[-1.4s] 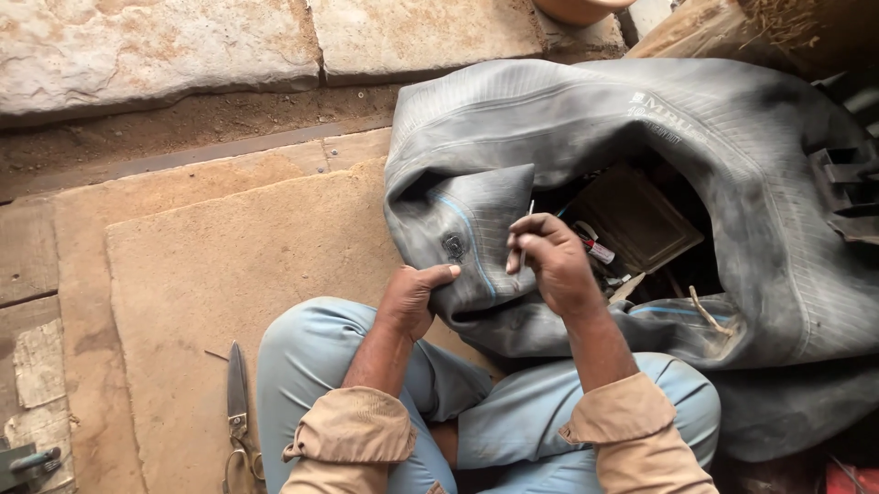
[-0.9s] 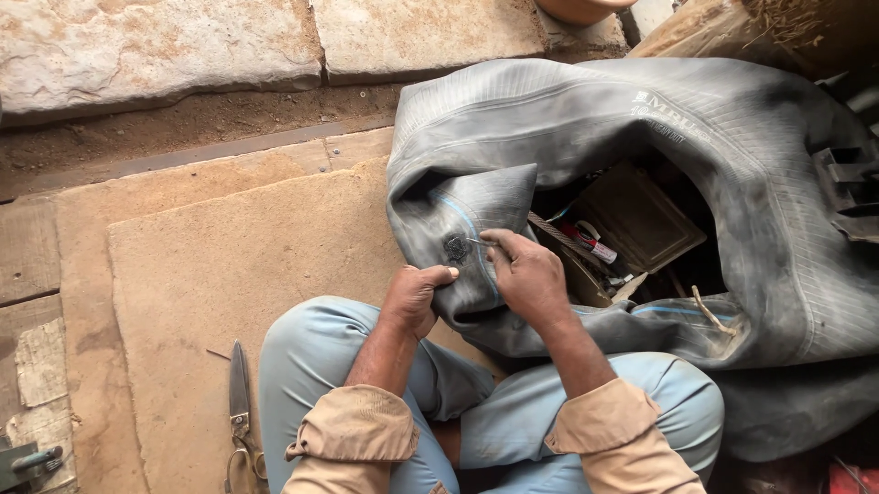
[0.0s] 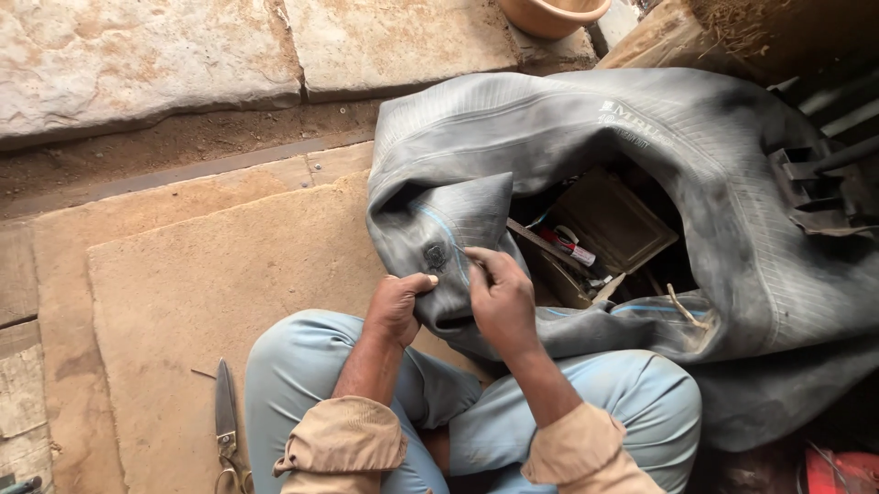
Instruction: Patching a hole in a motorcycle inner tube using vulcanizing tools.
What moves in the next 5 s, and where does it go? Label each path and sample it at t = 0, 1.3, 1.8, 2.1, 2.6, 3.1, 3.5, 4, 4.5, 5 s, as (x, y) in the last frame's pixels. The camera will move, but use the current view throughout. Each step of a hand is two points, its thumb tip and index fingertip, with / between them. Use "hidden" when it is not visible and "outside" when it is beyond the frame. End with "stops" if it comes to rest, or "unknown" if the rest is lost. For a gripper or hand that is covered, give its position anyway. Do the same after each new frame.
thin metal pick: (479, 265) (457, 278) (451, 280) (452, 282) (453, 278) (458, 278) (475, 270) (466, 245) (469, 245) (502, 266)
left hand: (433, 279)/(438, 271) (426, 280)/(431, 272) (425, 283)/(430, 277) (424, 281)/(429, 276) (424, 277)/(429, 272) (421, 280)/(428, 275) (424, 279)/(428, 274) (423, 280)/(427, 278) (424, 281)/(430, 277) (417, 272)/(425, 259)
right hand: (471, 266)/(467, 251) (451, 280)/(446, 264) (444, 283)/(441, 266) (447, 285)/(441, 269) (453, 283)/(447, 269) (451, 283)/(448, 266) (457, 265)/(458, 248) (445, 255)/(441, 254) (449, 255)/(439, 256) (502, 250)/(489, 238)

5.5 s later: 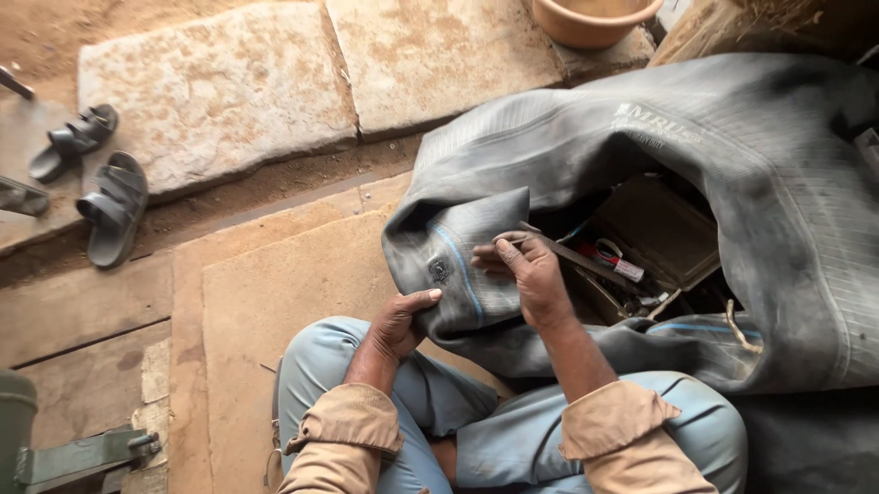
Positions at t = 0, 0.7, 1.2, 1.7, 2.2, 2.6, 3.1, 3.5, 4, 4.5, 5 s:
grey rubber inner tube: (584, 137) (564, 135) stops
thin metal pick: (511, 244) (488, 254) (473, 263) stops
left hand: (436, 293)/(448, 283) (396, 264)/(426, 264) (399, 264)/(428, 264) stops
right hand: (503, 242)/(495, 242) (468, 256)/(462, 256) (456, 266)/(450, 263) (463, 255)/(458, 262) (463, 255)/(460, 260) (464, 256)/(462, 260) (461, 257)/(461, 261) (463, 254)/(462, 259) (458, 259)/(456, 265) (462, 257)/(459, 260) (454, 260)/(453, 264)

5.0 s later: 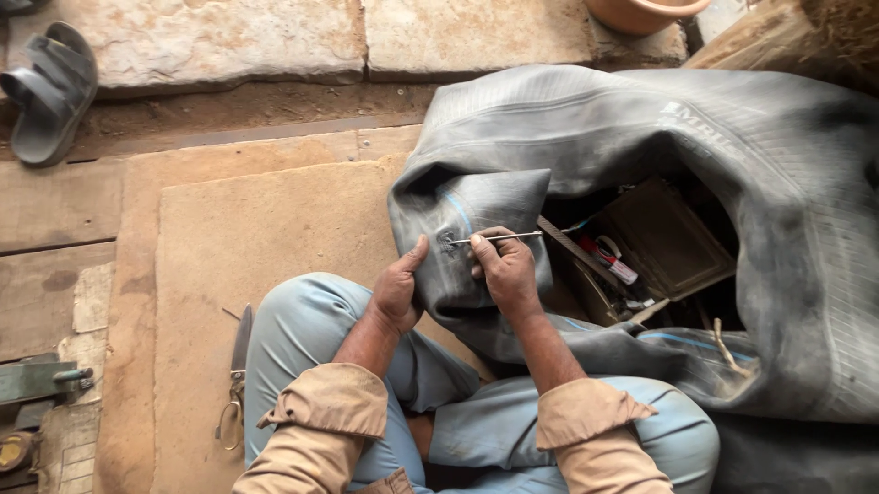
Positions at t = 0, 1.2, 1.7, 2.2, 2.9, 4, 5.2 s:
grey rubber inner tube: (621, 123) (609, 118) (617, 119) (612, 131) (629, 139) (630, 142) (643, 130)
thin metal pick: (496, 237) (489, 227) (488, 226) (492, 238) (545, 275) (560, 256) (581, 247)
left hand: (421, 235)/(451, 238) (435, 261)/(445, 257) (434, 261)/(446, 252) (436, 269)/(446, 264) (442, 262)/(452, 260) (380, 228)/(413, 213) (569, 279)/(571, 242)
right hand: (473, 238)/(471, 242) (468, 230)/(466, 237) (467, 229)/(465, 235) (473, 237)/(467, 239) (532, 273)/(530, 259) (555, 259)/(557, 253) (584, 255)/(589, 248)

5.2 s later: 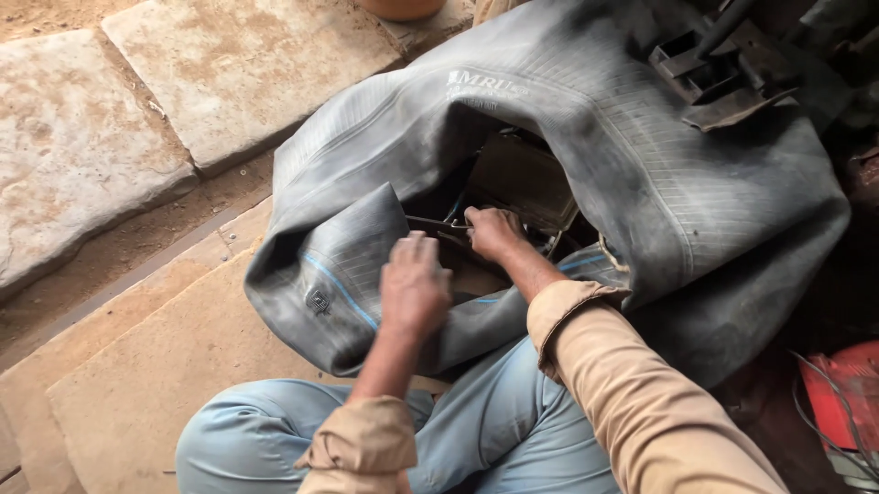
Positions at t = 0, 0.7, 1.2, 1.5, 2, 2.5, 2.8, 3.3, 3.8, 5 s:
flat metal rasp file: (442, 229) (351, 250) (298, 266) (298, 299) (308, 323) (317, 324) (331, 324) (344, 316) (346, 316) (456, 294)
small olive hinged toolbox: (515, 199) (515, 199) (511, 214) (506, 231) (501, 227) (498, 230) (494, 234) (506, 230) (506, 219) (496, 235)
left hand: (444, 270)/(430, 236) (401, 248)/(398, 225) (321, 264)/(339, 253) (322, 301)/(342, 292) (326, 321)/(346, 313) (330, 321)/(349, 314) (344, 319)/(364, 314) (359, 314)/(376, 311) (359, 311)/(377, 308) (464, 273)/(474, 275)
right hand: (468, 232)/(471, 223) (414, 229)/(410, 220) (554, 159)/(572, 139) (544, 177)/(546, 179) (548, 237)/(563, 237) (531, 289)/(542, 285) (515, 245)/(527, 249) (469, 254)/(474, 251) (491, 214)/(505, 202) (517, 213)/(519, 221)

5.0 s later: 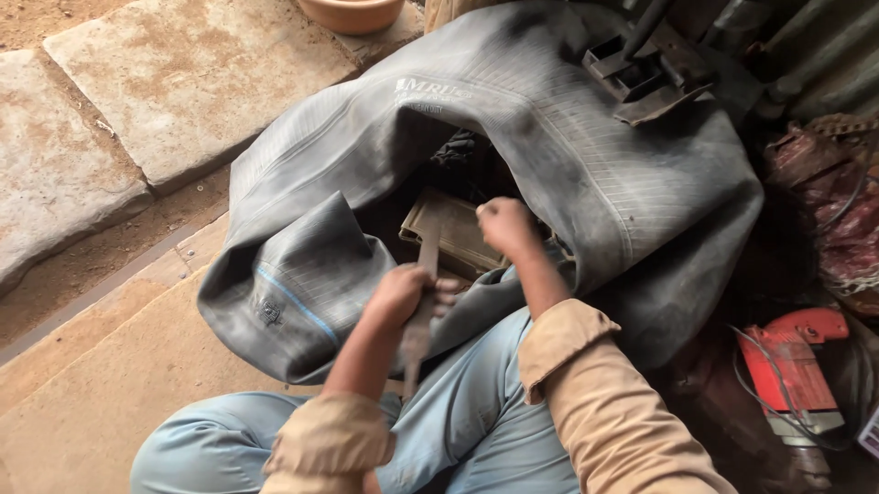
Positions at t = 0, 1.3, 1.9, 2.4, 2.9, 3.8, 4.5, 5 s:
grey rubber inner tube: (378, 121) (378, 121) (378, 121) (378, 121) (378, 121) (354, 123) stops
flat metal rasp file: (423, 295) (181, 368) hidden hidden hidden hidden hidden hidden
small olive hinged toolbox: (456, 235) (423, 244) stops
large brass-handled scissors: outside outside outside (44, 451) (419, 285) (282, 349) (276, 348) (299, 342)
left hand: (428, 274)/(439, 275) (206, 364)/(177, 345) outside (173, 394)/(172, 390) (217, 337)/(206, 346) (285, 323)/(291, 315) stops

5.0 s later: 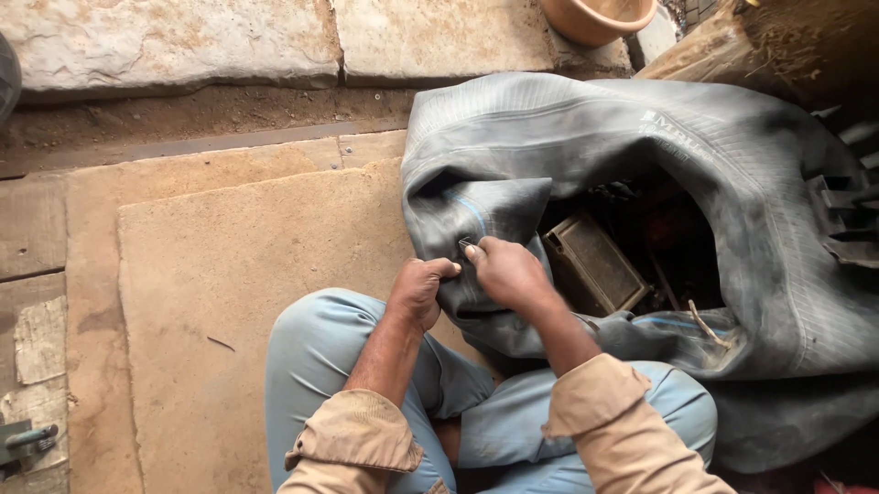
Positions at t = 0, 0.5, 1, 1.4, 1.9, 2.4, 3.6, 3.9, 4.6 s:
large brass-handled scissors: (508, 290) (509, 291) (511, 291) (510, 288) (511, 294) (515, 296) (520, 307) (517, 299) (526, 301)
right hand: (470, 246)/(482, 262) (469, 251)/(483, 264) (474, 254)/(483, 269) (474, 253)/(488, 264) (476, 260)/(487, 276) stops

